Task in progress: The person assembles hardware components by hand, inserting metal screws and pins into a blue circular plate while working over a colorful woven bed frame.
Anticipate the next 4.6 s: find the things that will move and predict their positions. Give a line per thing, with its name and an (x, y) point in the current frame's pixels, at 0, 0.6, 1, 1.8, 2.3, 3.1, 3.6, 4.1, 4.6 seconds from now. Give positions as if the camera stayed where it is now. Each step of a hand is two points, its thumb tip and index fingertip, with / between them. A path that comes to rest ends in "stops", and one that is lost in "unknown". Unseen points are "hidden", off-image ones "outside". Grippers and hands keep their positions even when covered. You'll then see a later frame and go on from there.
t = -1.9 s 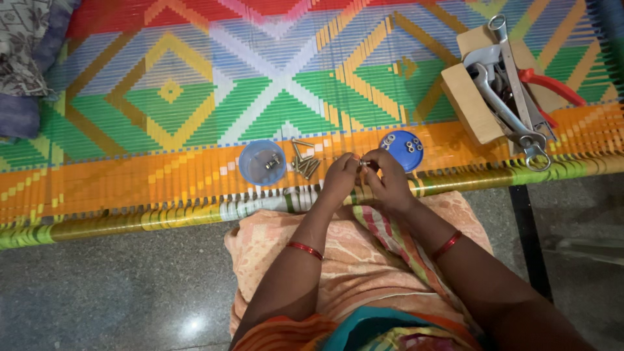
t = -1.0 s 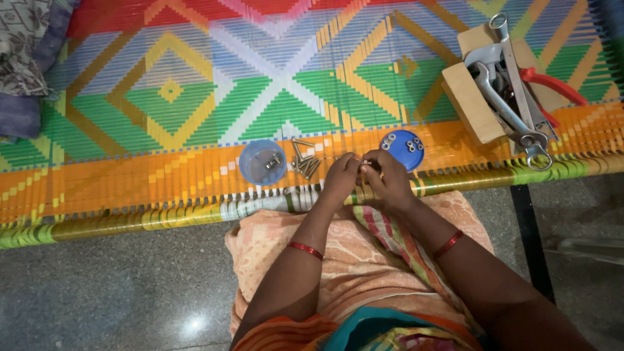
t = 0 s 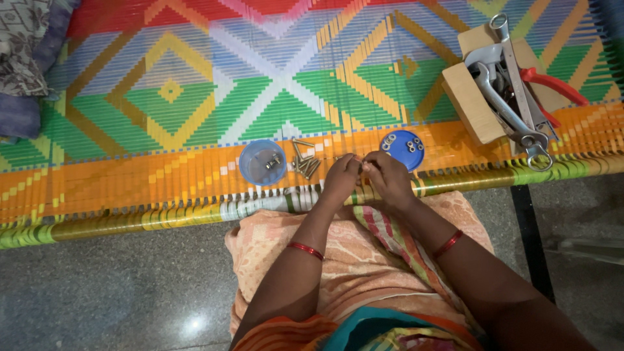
left hand: (358, 157)/(362, 164) (357, 158)/(363, 164) (354, 157)/(359, 164) (353, 159)/(358, 164) (356, 159)/(358, 164) (354, 154)/(358, 162) (355, 157)/(357, 161) (355, 160)/(355, 153) (353, 155)/(353, 164)
right hand: (367, 165)/(366, 161) (366, 165)/(368, 162) (365, 169)/(366, 159) (367, 166)/(366, 159) (366, 164)/(365, 165) (365, 168)/(367, 157) (363, 172)/(366, 168) (367, 162)/(368, 178) (361, 173)/(366, 168)

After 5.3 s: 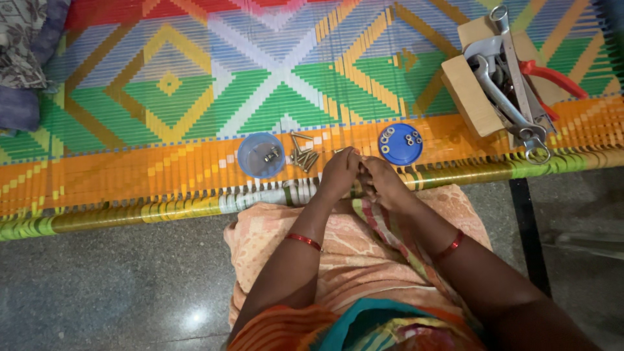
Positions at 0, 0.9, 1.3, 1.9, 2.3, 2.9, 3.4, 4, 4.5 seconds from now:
metal bolt with nut and washers: (360, 161) (349, 154) (341, 150) (370, 176) (375, 172) (318, 162) (271, 154) stops
brass-coloured bolt: (337, 150) (337, 150) (337, 150) (337, 150) (337, 150) (337, 150) (337, 150) (367, 168) (391, 182)
left hand: (354, 153)/(356, 156) (347, 153)/(346, 152) (341, 156)/(345, 144) (375, 184)/(375, 175) (377, 181)/(372, 172) (268, 153)/(263, 151) (313, 145)/(317, 137) (338, 161)/(339, 153) (392, 182)/(390, 182)
right hand: (366, 158)/(366, 172) (359, 170)/(367, 161) (368, 215)/(370, 214) (379, 172)/(377, 173) (383, 174)/(384, 173) (391, 166)/(392, 167) (382, 180)/(381, 175) (398, 148)/(398, 136) (420, 145)/(413, 133)

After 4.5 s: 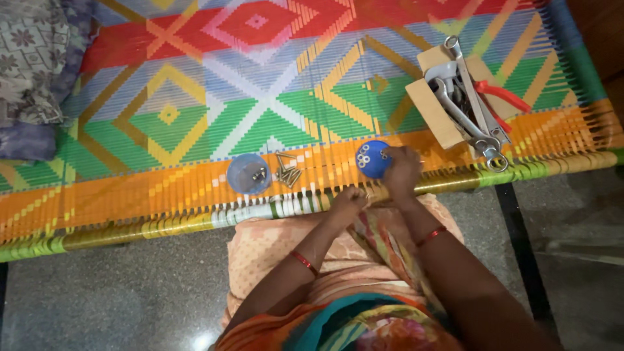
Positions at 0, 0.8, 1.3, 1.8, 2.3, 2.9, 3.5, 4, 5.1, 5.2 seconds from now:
brass-coloured bolt: (366, 197) (332, 192) stops
flat metal washer: (362, 164) hidden hidden (336, 190) stops
left hand: (369, 197)/(367, 198) (333, 194)/(334, 188) (330, 192)/(327, 188) (326, 190)/(328, 188) (326, 191)/(329, 190) (328, 192)/(329, 192) (328, 191)/(329, 192) (328, 191)/(330, 193) (326, 191)/(330, 188) (324, 191)/(328, 188)
right hand: (392, 162)/(385, 151) (372, 172)/(364, 168) (370, 167)/(375, 164) (340, 189)/(336, 184) (338, 190)/(333, 186) (340, 194)/(338, 190) (344, 188)/(338, 187) (340, 190)/(336, 186) stops

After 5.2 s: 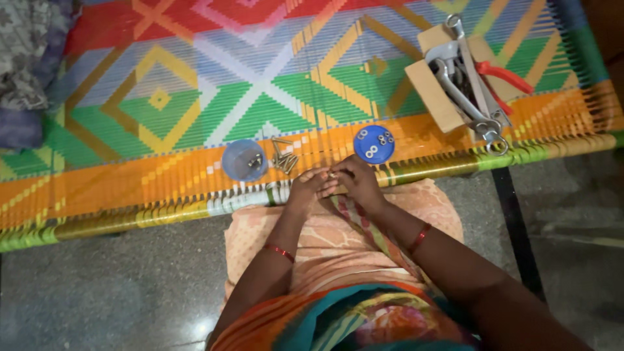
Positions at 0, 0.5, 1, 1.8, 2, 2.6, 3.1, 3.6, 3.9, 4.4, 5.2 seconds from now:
flat metal washer: (370, 154) (370, 154) (370, 154) hidden hidden (359, 158) (337, 171) (332, 175) (333, 172) (332, 174) (330, 179)
right hand: (338, 174)/(336, 169) (332, 180)/(329, 170) (333, 179)/(335, 176) (370, 158)/(367, 152) (370, 157)/(368, 153) (360, 158)/(364, 154) (341, 171)/(338, 165) (337, 173)/(335, 167) (339, 172)/(337, 168) (338, 173)/(334, 168) (335, 176)/(331, 174)

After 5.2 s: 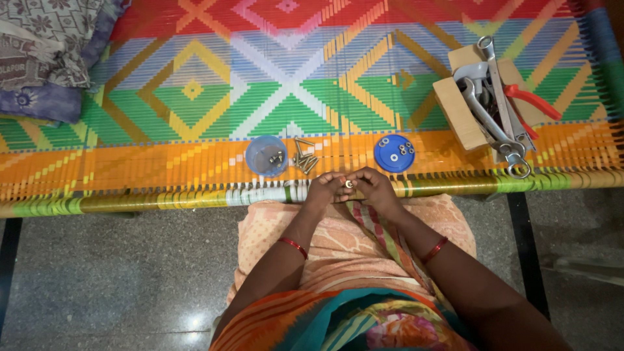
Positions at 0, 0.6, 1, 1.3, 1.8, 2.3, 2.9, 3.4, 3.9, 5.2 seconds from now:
small hex nut: (404, 151) (404, 151) (404, 151) (404, 151) (404, 151) (404, 151) (391, 157) (382, 162) (355, 178) hidden
right hand: (354, 180)/(350, 178) (354, 183)/(351, 177) (356, 180)/(354, 175) (357, 181)/(353, 175) (360, 180)/(351, 171) (382, 163)/(379, 157) (405, 159)/(398, 154) (383, 163)/(383, 159) (360, 179)/(354, 172) (358, 181)/(354, 178)

